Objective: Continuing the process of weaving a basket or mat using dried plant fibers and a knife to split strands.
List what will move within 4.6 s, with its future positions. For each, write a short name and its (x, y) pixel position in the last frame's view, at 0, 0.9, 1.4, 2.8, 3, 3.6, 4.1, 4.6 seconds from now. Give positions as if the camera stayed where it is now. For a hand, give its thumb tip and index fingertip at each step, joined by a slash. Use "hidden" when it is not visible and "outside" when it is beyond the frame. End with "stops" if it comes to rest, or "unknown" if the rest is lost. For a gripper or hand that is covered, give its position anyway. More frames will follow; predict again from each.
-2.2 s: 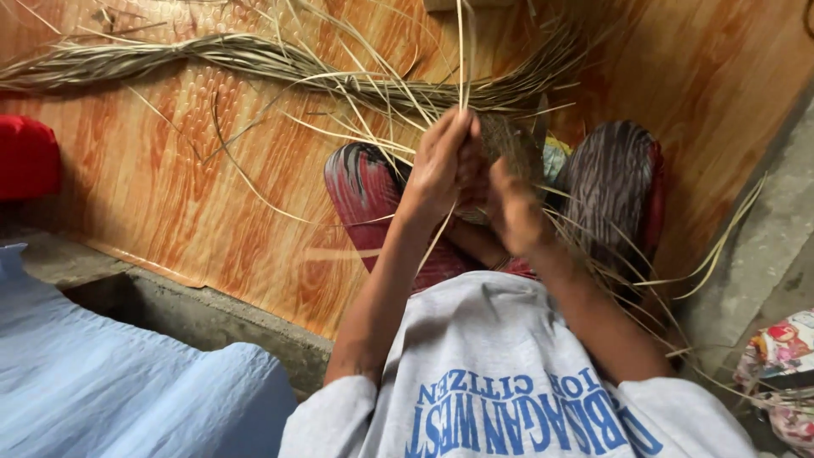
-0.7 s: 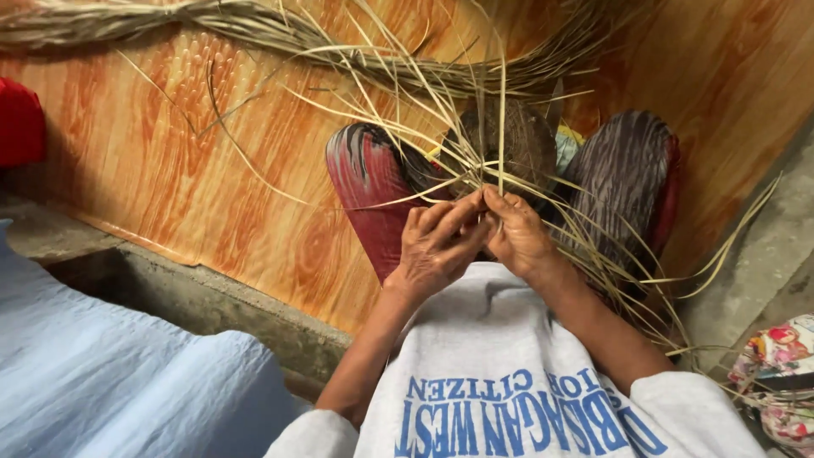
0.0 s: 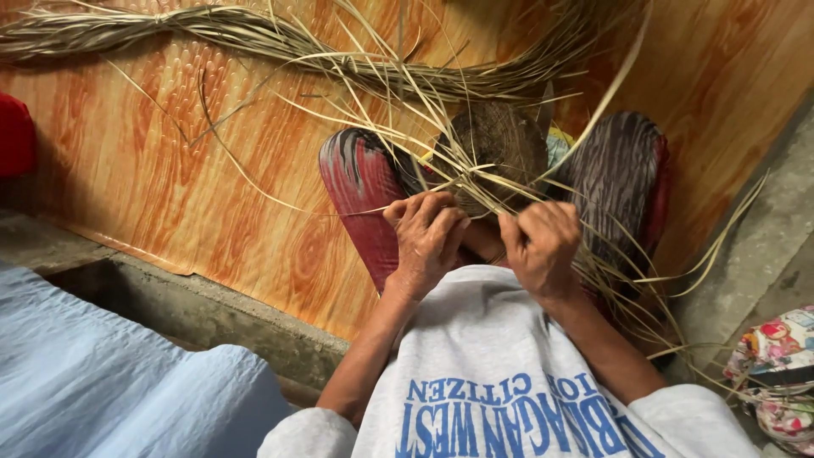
knife with yellow-green handle: (544, 117) (544, 117) (544, 117) hidden (559, 122) (692, 113) (506, 214) (514, 206)
single long pale fiber strand: (541, 181) (471, 179) (453, 189) (462, 173) (459, 167) (466, 168) (489, 195) (464, 203)
left hand: (472, 219)/(471, 215) (363, 217)/(354, 219) (391, 204)/(389, 183) (458, 182)/(461, 182) (455, 177)/(458, 178) (462, 183)/(463, 187) (484, 203)/(483, 206) (438, 214)/(439, 214)
right hand: (496, 215)/(511, 226) (471, 173)/(485, 176) (466, 178)/(479, 180) (561, 138)/(563, 131) (545, 144)/(557, 143) (703, 104)/(692, 122) (487, 206)/(490, 198) (503, 194)/(508, 206)

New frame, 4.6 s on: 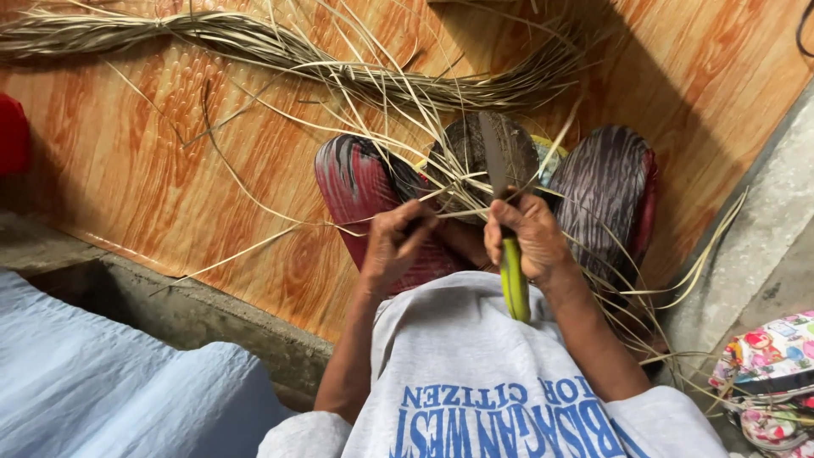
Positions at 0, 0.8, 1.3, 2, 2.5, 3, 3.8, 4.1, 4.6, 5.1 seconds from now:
knife with yellow-green handle: (505, 216) (497, 210) (496, 216) (581, 217) (490, 223) (460, 234) (484, 205) (468, 210) (523, 207) (611, 200)
single long pale fiber strand: (458, 212) (372, 230) (380, 212) (314, 230) (316, 200) (370, 182) (454, 195) (538, 194) (474, 194) (526, 149)
left hand: (432, 223)/(433, 223) (454, 196)/(459, 192) (461, 211)/(459, 212) (247, 218)/(251, 217) (337, 157)/(328, 153) (393, 178)/(380, 177) (438, 197)/(432, 202) (439, 198)/(432, 204) (390, 193)/(379, 196) (341, 181)/(336, 186)
right hand: (495, 204)/(500, 216) (482, 191)/(493, 207) (483, 198)/(492, 222) (586, 173)/(585, 196) (471, 230)/(485, 229) (441, 228)/(454, 235) (473, 189)/(474, 206) (448, 204)/(454, 203) (522, 186)/(518, 209) (633, 183)/(612, 182)

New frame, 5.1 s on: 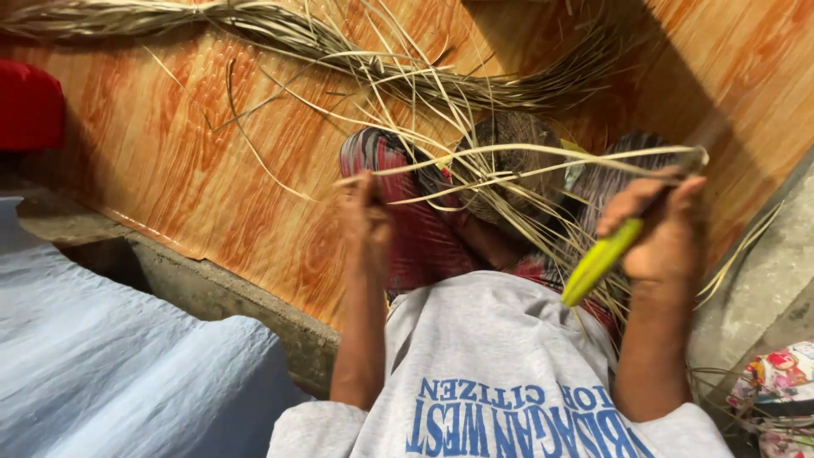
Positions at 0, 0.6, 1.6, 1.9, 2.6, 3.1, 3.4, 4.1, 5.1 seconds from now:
knife with yellow-green handle: (646, 210) (494, 225) (490, 200) (520, 204) (527, 200) (507, 211) (507, 220) (658, 209) (721, 109)
single long pale fiber strand: (560, 153) (562, 112) (513, 180) (464, 181) (378, 170) (511, 188) (468, 211) (321, 222) (250, 190)
left hand: (367, 175)/(361, 179) (407, 169)/(401, 174) (444, 186)/(445, 186) (394, 178)/(389, 178) (384, 185)/(385, 181) (488, 210)/(481, 212) (464, 216)/(458, 221) (285, 193)/(289, 198) (258, 186)/(253, 175)
right hand: (673, 194)/(649, 192) (470, 245)/(483, 212) (479, 188)/(485, 195) (517, 175)/(512, 201) (514, 184)/(525, 194) (488, 195)/(498, 206) (493, 200)/(502, 213) (668, 176)/(671, 189) (713, 105)/(741, 92)

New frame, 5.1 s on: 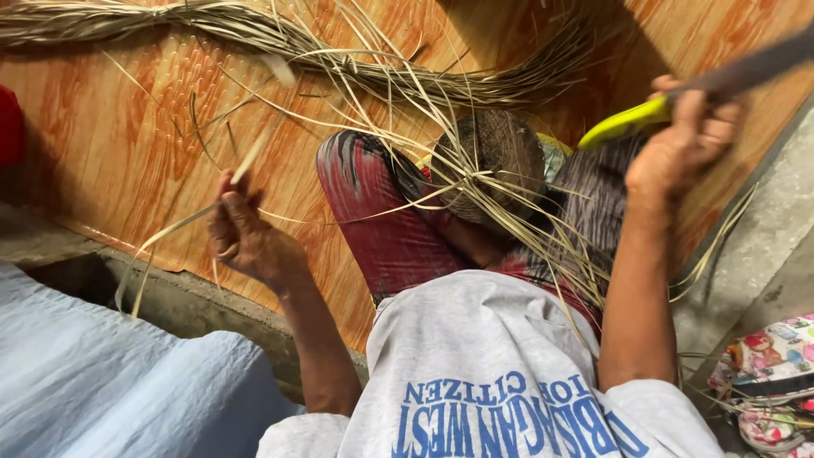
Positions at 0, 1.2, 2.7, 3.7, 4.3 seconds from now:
knife with yellow-green handle: (693, 97) (535, 120) stops
single long pale fiber strand: (223, 200) (365, 184) (420, 178) (427, 184) (440, 184)
left hand: (231, 194)/(224, 184) (371, 188)/(377, 178) (271, 197)/(252, 203) (136, 268)/(19, 215) (464, 194)/(455, 186)
right hand: (685, 93)/(711, 80) (560, 132)/(551, 143) (527, 168)/(529, 173) (507, 178)/(507, 184) (464, 184)/(472, 179)

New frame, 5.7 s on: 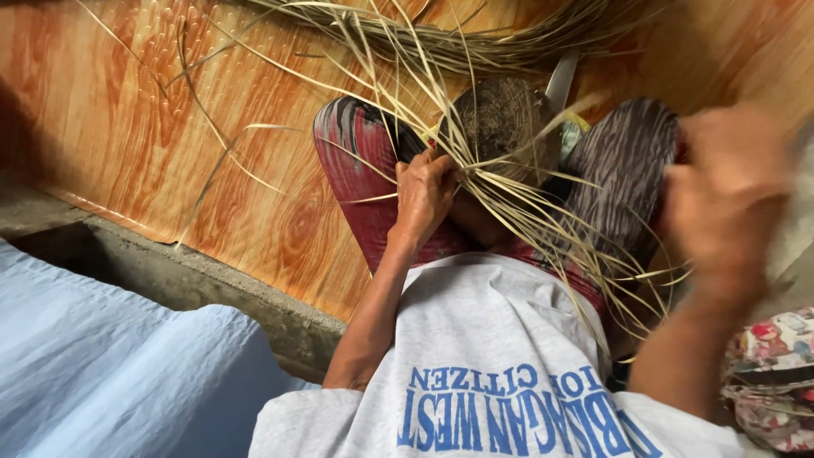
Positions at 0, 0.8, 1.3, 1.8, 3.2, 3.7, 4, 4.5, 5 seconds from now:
left hand: (459, 176)/(458, 176) (459, 179)/(460, 176) (457, 180)/(461, 175) (464, 173)/(451, 177) (470, 161)/(467, 156) (464, 168)/(469, 164) (469, 168)/(472, 165) (465, 169)/(464, 166) (473, 169)/(467, 169)
right hand: (662, 163)/(696, 117) (472, 196)/(477, 188) (472, 172)/(465, 158) (470, 165)/(448, 150) (459, 202)/(465, 209) (494, 177)/(498, 182) (530, 176)/(532, 175) (704, 221)/(741, 252) (492, 207)/(501, 165)

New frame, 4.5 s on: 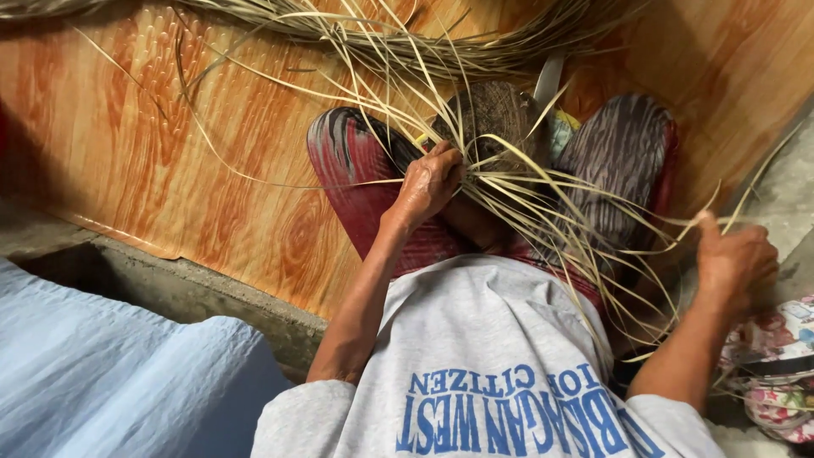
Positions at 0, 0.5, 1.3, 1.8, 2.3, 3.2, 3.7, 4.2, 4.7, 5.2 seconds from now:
left hand: (459, 170)/(458, 168) (466, 171)/(461, 171) (483, 132)/(478, 123) (292, 18)/outside (466, 178)/(457, 179) (460, 177)/(453, 175) (456, 172)/(454, 174) (457, 176)/(455, 175) (465, 182)/(460, 182) (464, 183)/(459, 182)
right hand: (705, 212)/(744, 242) (484, 206)/(492, 164) (470, 208)/(476, 170) (475, 203)/(480, 155) (476, 204)/(471, 167) (472, 176)/(484, 174) (476, 181)/(486, 177) (484, 187)/(496, 187) (487, 180)/(498, 181) (474, 201)/(484, 207)

